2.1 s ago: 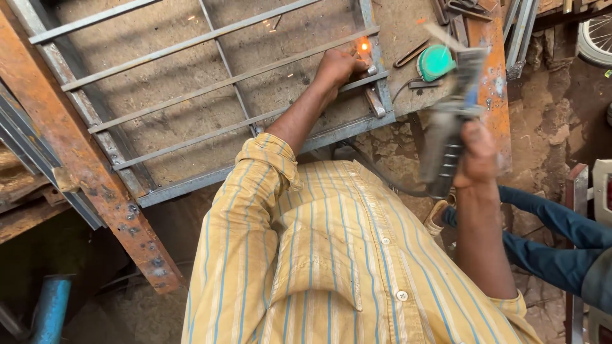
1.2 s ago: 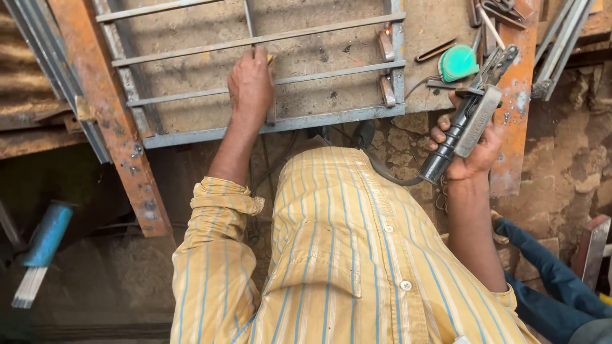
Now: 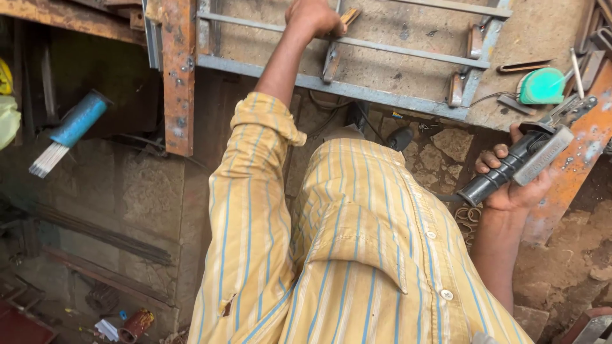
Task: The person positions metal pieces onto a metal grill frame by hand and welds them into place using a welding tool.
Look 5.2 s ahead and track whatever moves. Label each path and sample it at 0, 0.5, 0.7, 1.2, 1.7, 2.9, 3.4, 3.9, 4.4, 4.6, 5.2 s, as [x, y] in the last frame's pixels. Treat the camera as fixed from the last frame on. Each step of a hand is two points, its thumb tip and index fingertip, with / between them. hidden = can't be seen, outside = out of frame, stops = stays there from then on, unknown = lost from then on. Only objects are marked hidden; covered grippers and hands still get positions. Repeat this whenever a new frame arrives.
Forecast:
welding electrode holder: [526, 153] [521, 153] [522, 154] [517, 155] [501, 123] [392, 45] [407, 41] [405, 50] [588, 108] outside [596, 168]
U-shaped metal piece: [348, 18] [349, 14] [344, 13] [344, 5] outside hidden hidden hidden outside [382, 4] [382, 4]
left hand: [340, 33]/[326, 20] [343, 27]/[332, 27] [349, 21]/[331, 15] [344, 15]/[333, 15] [335, 13]/[318, 13] [363, 15]/[351, 12] [359, 17]/[350, 7] [367, 15]/[350, 15] [366, 16]/[351, 17] [348, 8]/[341, 10] [323, 12]/[322, 6]
right hand: [542, 154]/[513, 134] [548, 151]/[508, 133] [541, 150]/[508, 133] [541, 148]/[505, 132] [502, 133]/[496, 118] [390, 63]/[409, 32] [403, 47]/[403, 35] [399, 54]/[403, 39] [578, 128]/[576, 100] [594, 179]/outside [561, 188]/[608, 181]

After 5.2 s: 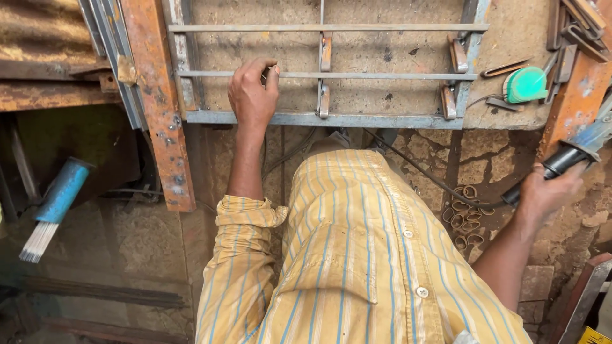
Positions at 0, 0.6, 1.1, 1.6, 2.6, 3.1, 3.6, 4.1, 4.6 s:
welding electrode holder: [569, 156] [590, 150] [593, 166] [577, 163] stops
U-shaped metal piece: [505, 68] [505, 68] [505, 68] [474, 75] [414, 89] [410, 84] [444, 82] [501, 79] [480, 72]
U-shaped metal piece: hidden hidden hidden hidden hidden outside [563, 101] [553, 144] [548, 160]
left hand: [275, 69]/[273, 64] [296, 65]/[293, 60] [312, 60]/[309, 54] [324, 65]/[321, 57] [441, 104]/[439, 79] [432, 98]/[431, 74] [462, 100]/[460, 76] [497, 74]/[515, 69] [533, 27]/[567, 16]
right hand: [541, 177]/[583, 164] [561, 161]/outside [549, 132]/[581, 120] [489, 62]/[491, 61] outside outside outside/[590, 60] [569, 138]/[579, 114] [573, 148]/[550, 135]

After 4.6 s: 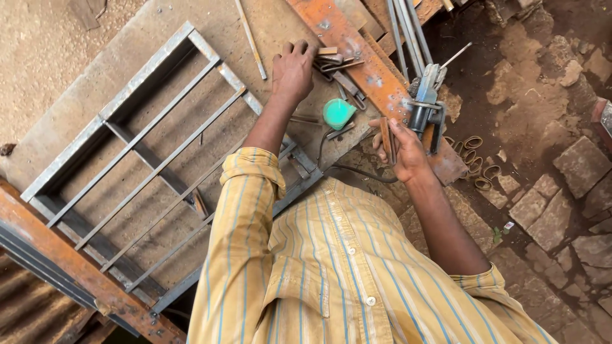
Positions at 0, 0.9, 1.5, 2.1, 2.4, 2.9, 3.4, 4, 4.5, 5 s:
U-shaped metal piece: [388, 140] [377, 136] [391, 145] [326, 156] [324, 162] [354, 70] [350, 64] [343, 132] [330, 139] [319, 140]
U-shaped metal piece: [320, 53] [343, 127] [279, 139] [286, 148] [287, 156] [262, 143] [276, 100] [307, 123] [302, 136] [296, 144]
U-shaped metal piece: hidden hidden [377, 96] [307, 131] [301, 142] [276, 123] [276, 78] [283, 94] stops
U-shaped metal piece: [342, 66] [342, 66] [342, 66] [342, 66] [342, 66] [337, 60] [358, 41] [322, 114] [318, 128] [311, 136]
left hand: [303, 72]/[313, 50] [337, 132]/[337, 121] [279, 160]/[277, 137] [289, 162]/[286, 148] [298, 168]/[291, 151] [282, 148]/[273, 140] [277, 98]/[268, 92] [310, 140]/[301, 117] [306, 148]/[303, 134] [306, 154]/[301, 144]
right hand: [392, 121]/[373, 124] [357, 140]/[357, 116] [393, 121]/[383, 112] [306, 165]/[305, 152] [303, 177]/[304, 164] [343, 75]/[346, 53] [338, 67]/[343, 60] [314, 143]/[320, 97] [307, 163]/[302, 106] [303, 170]/[294, 126]

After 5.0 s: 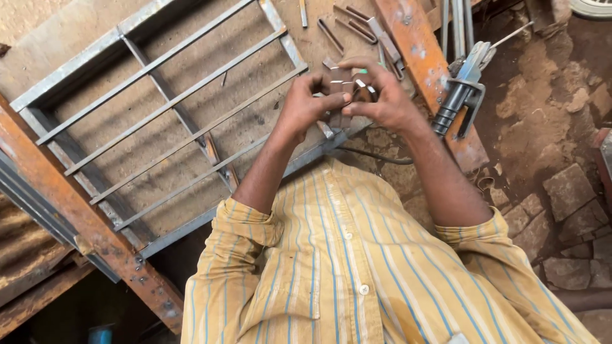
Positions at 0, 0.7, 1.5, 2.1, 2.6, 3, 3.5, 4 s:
welding electrode holder: [461, 91] [461, 91] [461, 91] [461, 91] [461, 91] [461, 91] [457, 108] [472, 101]
U-shaped metal piece: [364, 89] [350, 40] [364, 60] stops
U-shaped metal piece: [334, 94] [245, 115] [283, 72] [236, 116] [243, 113] stops
U-shaped metal piece: [345, 94] [254, 106] [306, 74] [304, 90] [301, 67] [307, 68] stops
left hand: [347, 101]/[341, 93] [251, 98]/[254, 96] [289, 75]/[286, 73] [282, 95]/[274, 92] [298, 66]/[298, 70] [302, 70]/[301, 70] [302, 72]/[304, 73] [303, 73]/[306, 73]
right hand: [342, 116]/[343, 68] [353, 56]/[368, 10] [312, 99]/[310, 81] [313, 99]/[313, 74] [363, 66]/[383, 29] [478, 102]/[508, 85] [452, 122]/[510, 104] [474, 114]/[518, 103]

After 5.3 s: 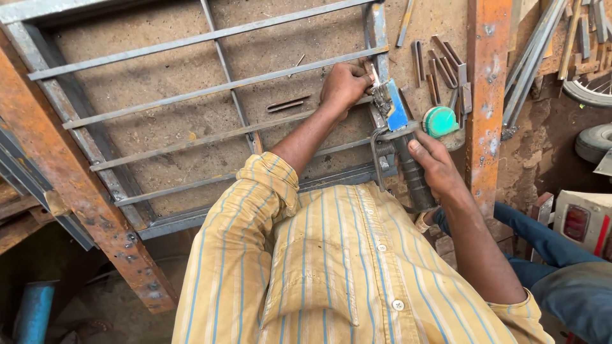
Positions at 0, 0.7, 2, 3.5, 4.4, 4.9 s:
welding electrode holder: [400, 139] [395, 132] [395, 132] [484, 180] [487, 185] [489, 181]
U-shaped metal piece: [288, 103] [288, 103] [288, 103] [294, 83] [324, 83] [340, 108]
U-shaped metal piece: [371, 75] [362, 69] hidden [420, 61] stops
left hand: [372, 80]/[370, 83] [371, 78]/[368, 83] [365, 81]/[364, 82] [272, 70]/[274, 72] [317, 99]/[309, 87] [338, 133]/[337, 103]
right hand: [410, 142]/[399, 143] [409, 132]/[396, 131] [409, 123]/[395, 123] [485, 172]/[470, 160] [488, 178]/[472, 158] [482, 168]/[464, 154]

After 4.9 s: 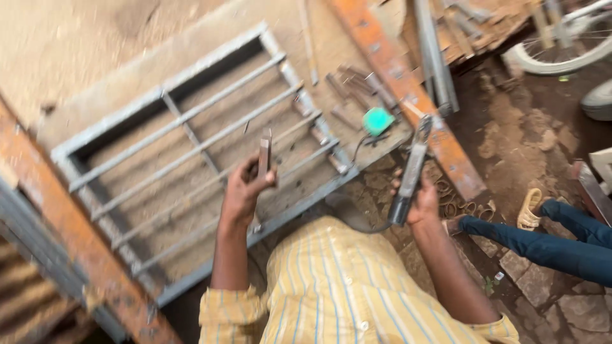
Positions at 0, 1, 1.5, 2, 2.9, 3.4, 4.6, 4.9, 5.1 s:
welding electrode holder: [411, 172] [414, 177] [380, 154] [315, 148] [270, 155] [254, 173] [212, 182] [209, 187] [206, 187]
U-shaped metal piece: [265, 158] [219, 133] hidden hidden [186, 176] [168, 181] [173, 180] stops
left hand: [271, 175]/[268, 157] [235, 146]/[232, 139] unknown
right hand: [424, 169]/[406, 165] [406, 181]/[409, 170] [387, 156]/[374, 143] [324, 144]/[316, 139] [279, 159]/[272, 173] [259, 180]/[256, 180] [213, 189]/[215, 162] [211, 195]/[214, 164] [207, 195]/[210, 166]

